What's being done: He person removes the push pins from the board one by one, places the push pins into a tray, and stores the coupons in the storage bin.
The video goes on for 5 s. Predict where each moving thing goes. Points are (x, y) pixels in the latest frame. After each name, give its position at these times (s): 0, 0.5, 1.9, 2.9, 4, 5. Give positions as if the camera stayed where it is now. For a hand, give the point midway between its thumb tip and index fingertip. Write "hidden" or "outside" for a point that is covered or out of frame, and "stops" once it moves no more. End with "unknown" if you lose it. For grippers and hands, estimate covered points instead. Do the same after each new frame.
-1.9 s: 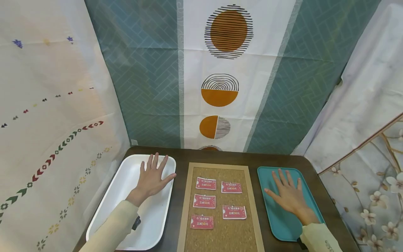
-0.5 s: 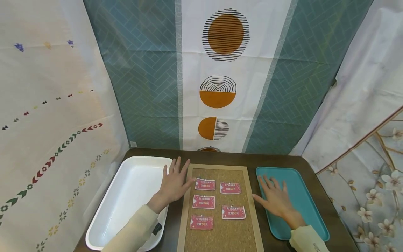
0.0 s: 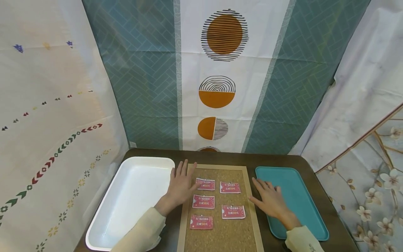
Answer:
left hand: (197, 174) (208, 181) (220, 200) (224, 208) stops
right hand: (249, 188) (243, 192) (231, 207) stops

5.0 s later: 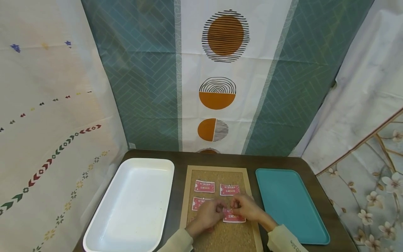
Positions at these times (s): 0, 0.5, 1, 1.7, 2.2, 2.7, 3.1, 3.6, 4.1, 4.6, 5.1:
pink coupon: (234, 216) (234, 216) (234, 216) (227, 205) (220, 197) (212, 190) (206, 186) (201, 184) (194, 181) (186, 182) (177, 180)
small push pin: (232, 208) (231, 208) (231, 206) (241, 204) (248, 203) (256, 200) (261, 200) (265, 200) (269, 201) (272, 203) (273, 204)
left hand: (224, 213) (225, 213) (224, 212) (217, 200) (210, 193) (202, 186) (196, 182) (191, 180) (184, 178) (175, 180) (166, 178)
right hand: (230, 210) (230, 211) (231, 207) (239, 204) (245, 203) (254, 200) (260, 200) (264, 199) (267, 202) (271, 203) (271, 204)

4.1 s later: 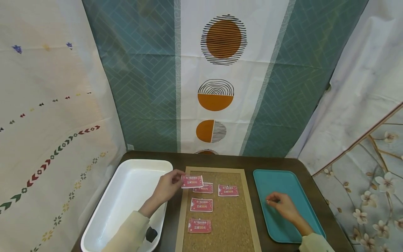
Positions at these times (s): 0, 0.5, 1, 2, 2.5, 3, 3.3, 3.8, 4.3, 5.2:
pink coupon: (192, 182) (184, 183) (176, 181) (158, 180) (153, 185) (153, 196) stops
left hand: (183, 179) (174, 180) (165, 179) (147, 180) (141, 185) (142, 194) (141, 196) (140, 196) (141, 189) (156, 178)
right hand: (265, 202) (268, 204) (268, 205) (269, 206) (269, 206) (269, 207) (269, 207) (270, 207) (269, 206) (258, 196)

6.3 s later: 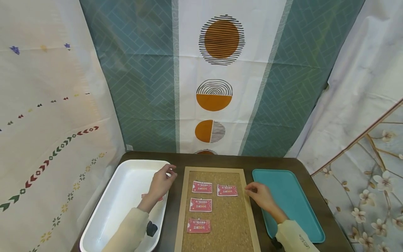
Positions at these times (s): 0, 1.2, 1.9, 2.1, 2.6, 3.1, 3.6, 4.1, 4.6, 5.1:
left hand: (174, 172) (195, 174) (204, 181) (206, 182) (213, 184) (215, 186) (217, 187) stops
right hand: (244, 191) (235, 187) (230, 187) (229, 187) stops

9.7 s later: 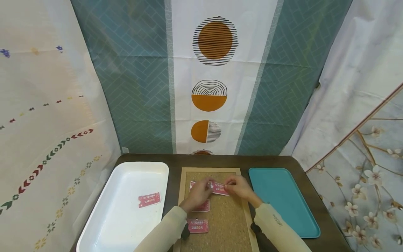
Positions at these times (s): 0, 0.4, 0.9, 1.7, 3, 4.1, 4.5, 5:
pink coupon: (220, 189) (217, 188) (210, 185) (204, 184) (193, 178) (182, 178) (179, 179) (173, 179)
small push pin: (225, 185) (227, 185) (231, 187) (239, 187) (252, 191) (260, 194) (262, 195) (263, 196)
left hand: (212, 186) (209, 185) (202, 182) (196, 181) (185, 177) (173, 177) (169, 178) (163, 178)
right hand: (223, 186) (225, 187) (229, 188) (237, 188) (252, 192) (259, 195) (261, 196) (262, 197)

